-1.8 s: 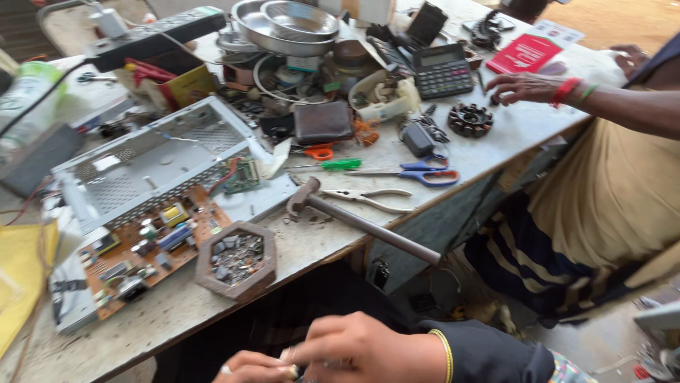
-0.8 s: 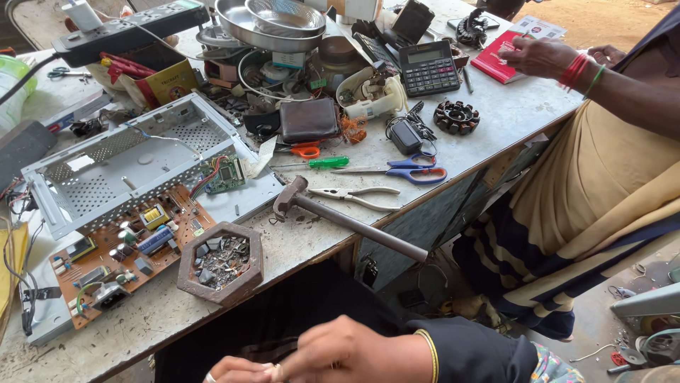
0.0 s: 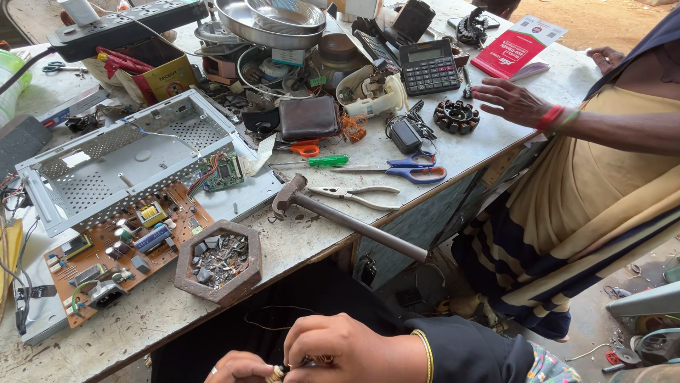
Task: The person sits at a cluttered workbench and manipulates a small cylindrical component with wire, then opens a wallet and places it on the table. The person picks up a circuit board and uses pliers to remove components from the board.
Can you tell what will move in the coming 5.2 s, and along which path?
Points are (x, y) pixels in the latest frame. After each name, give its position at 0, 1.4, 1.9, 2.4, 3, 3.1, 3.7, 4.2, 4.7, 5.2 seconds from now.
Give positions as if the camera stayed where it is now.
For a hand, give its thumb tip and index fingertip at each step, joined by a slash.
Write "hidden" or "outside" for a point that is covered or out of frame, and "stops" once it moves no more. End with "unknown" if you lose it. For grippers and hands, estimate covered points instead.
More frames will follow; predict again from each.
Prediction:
small cream cylindrical bobbin: (276, 373) (247, 357) (250, 355) (259, 363) (222, 355) (227, 352) hidden hidden hidden hidden
small tangle of copper wire: (312, 362) hidden (312, 352) (332, 331) hidden hidden hidden hidden hidden outside
left hand: (266, 372)/(267, 367) (251, 362)/(247, 349) (255, 371)/(242, 349) (260, 376)/(252, 354) (231, 363)/(231, 335) (232, 361)/(232, 332) (243, 342)/(257, 319) (198, 366)/(245, 321) outside/(211, 328) (240, 360)/(284, 338)
right hand: outside/(301, 369) outside (312, 334)/(312, 342) (313, 341)/(305, 337) (293, 341)/(284, 306) (291, 333)/(285, 310) (290, 378)/(272, 369) outside/(231, 366) outside/(210, 373) outside

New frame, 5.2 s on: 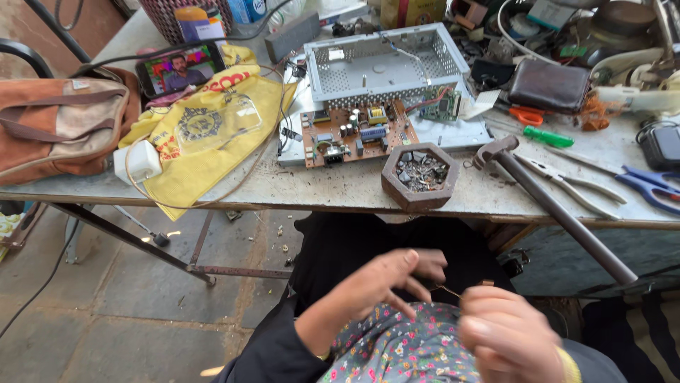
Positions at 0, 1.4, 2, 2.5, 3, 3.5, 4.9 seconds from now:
copper wire clump: (593, 115) (593, 115) (585, 116) (524, 199) (434, 261) (426, 264) (420, 269)
left hand: (413, 248)/(440, 259) (308, 243)/(342, 207) (318, 224)/(332, 222) (406, 238)/(421, 205) (415, 267)/(424, 234) (412, 263)/(418, 232) (391, 231)/(385, 199)
right hand: (488, 352)/(491, 319) (444, 270)/(435, 248) (597, 124)/(597, 108) (538, 206)/(536, 190) (432, 263)/(431, 245) (436, 244)/(425, 245) (449, 298)/(455, 286)

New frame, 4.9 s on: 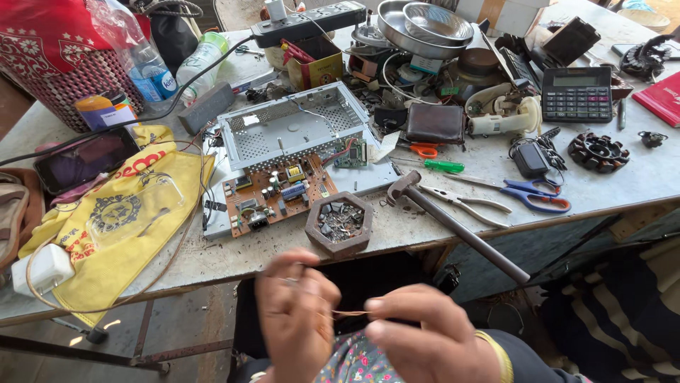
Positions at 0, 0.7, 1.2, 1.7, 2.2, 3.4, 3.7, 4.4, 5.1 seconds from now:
copper wire clump: (345, 313) hidden hidden hidden hidden hidden hidden (450, 156) (450, 156)
brown leather wallet: (435, 122) (435, 122) (435, 122) (435, 122) (435, 122) (435, 122) (435, 122) (437, 119) (347, 263)
left hand: (316, 282)/(303, 253) (347, 295)/(358, 280) (298, 263)/(298, 253) (300, 253)/(316, 221) (284, 258)/(332, 222) (208, 290)/(231, 267) (241, 269)/(255, 261) (265, 262)/(267, 256) (357, 323)/(314, 236)
right hand: (370, 337)/(367, 326) (353, 314)/(336, 299) (299, 279)/(282, 247) (286, 247)/(276, 216) (313, 307)/(294, 274) (438, 224)/(440, 213) (454, 155)/(469, 140) (459, 121)/(470, 118) (374, 294)/(380, 222)

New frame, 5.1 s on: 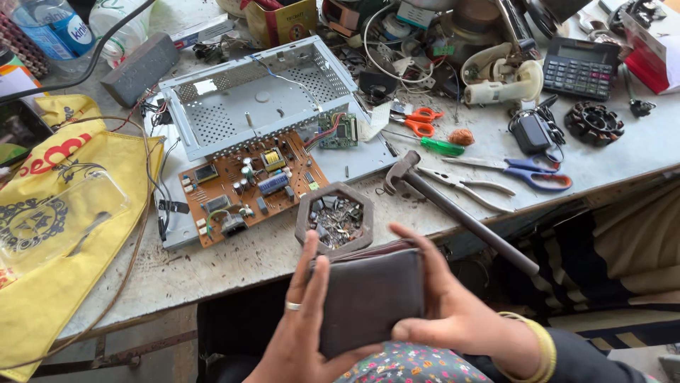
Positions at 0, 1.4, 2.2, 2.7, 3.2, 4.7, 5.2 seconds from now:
brown leather wallet: (369, 298) (314, 320) (287, 313) (307, 332) (256, 365) (298, 359) (295, 364)
left hand: (377, 357)/(321, 262) (294, 320)/(271, 284) (303, 340)/(269, 314) (287, 361)/(272, 306) (283, 367)/(227, 298) (279, 374)/(273, 305) (276, 369)/(269, 302)
right hand: (403, 334)/(397, 230) (347, 347)/(329, 284) (320, 323)/(309, 292) (331, 318)/(314, 288) (297, 356)/(284, 345) (310, 353)/(318, 335) (307, 346)/(296, 347)

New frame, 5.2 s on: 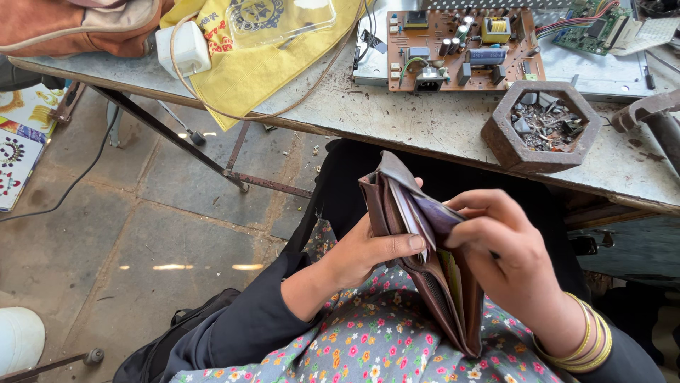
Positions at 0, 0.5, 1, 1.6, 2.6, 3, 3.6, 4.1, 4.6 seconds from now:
brown leather wallet: (425, 250) (425, 252) (424, 253) (362, 220) (643, 123) outside outside stops
claw hammer: (661, 128) (661, 128) (661, 128) (661, 128) (661, 128) (661, 128) (661, 128) outside outside
left hand: (416, 241)/(417, 187) (421, 242)/(419, 189) (424, 248)/(420, 187) (406, 258)/(368, 167) (512, 191)/(517, 136) (492, 164)/(494, 124) (480, 172)/(484, 135) (437, 180)/(445, 139) (473, 157)/(481, 104)
right hand: (459, 236)/(453, 230) (452, 240)/(455, 227) (445, 253)/(451, 241) (417, 303)/(450, 199) outside outside outside (674, 188)/outside outside

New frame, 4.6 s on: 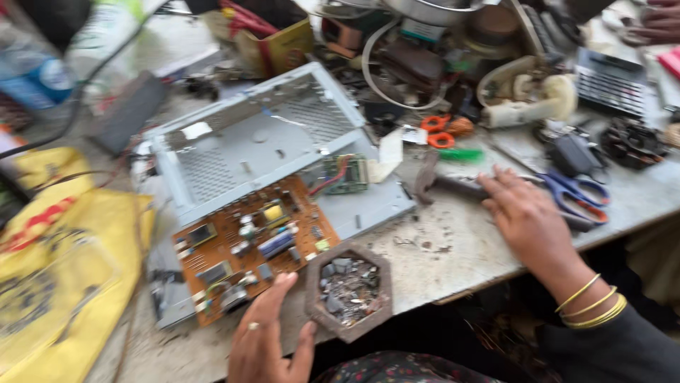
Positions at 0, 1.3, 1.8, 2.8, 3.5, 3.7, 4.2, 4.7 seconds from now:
claw hammer: (473, 189) (416, 195) stops
small green circuit board with ribbon cable: (342, 174) (342, 174) (342, 174) (299, 174) (294, 182) (353, 160) (357, 154) (343, 164)
brown circuit board: (255, 247) (242, 236) (221, 248) (221, 248) (221, 248) (221, 248) (235, 238) (242, 243)
left hand: (307, 326)/(284, 281) (253, 293)/(198, 254) (262, 269)/(252, 218) (304, 228)/(282, 165) (268, 209)/(267, 170) (235, 195)/(234, 166) (257, 217)/(248, 193) (256, 234)/(234, 204)
right hand: (485, 206)/(484, 176) (359, 336)/(350, 271) (366, 306)/(352, 249) (325, 209)/(314, 151) (349, 183)/(341, 158) (386, 134)/(373, 124) (376, 146)/(375, 128) (363, 200)/(373, 166)

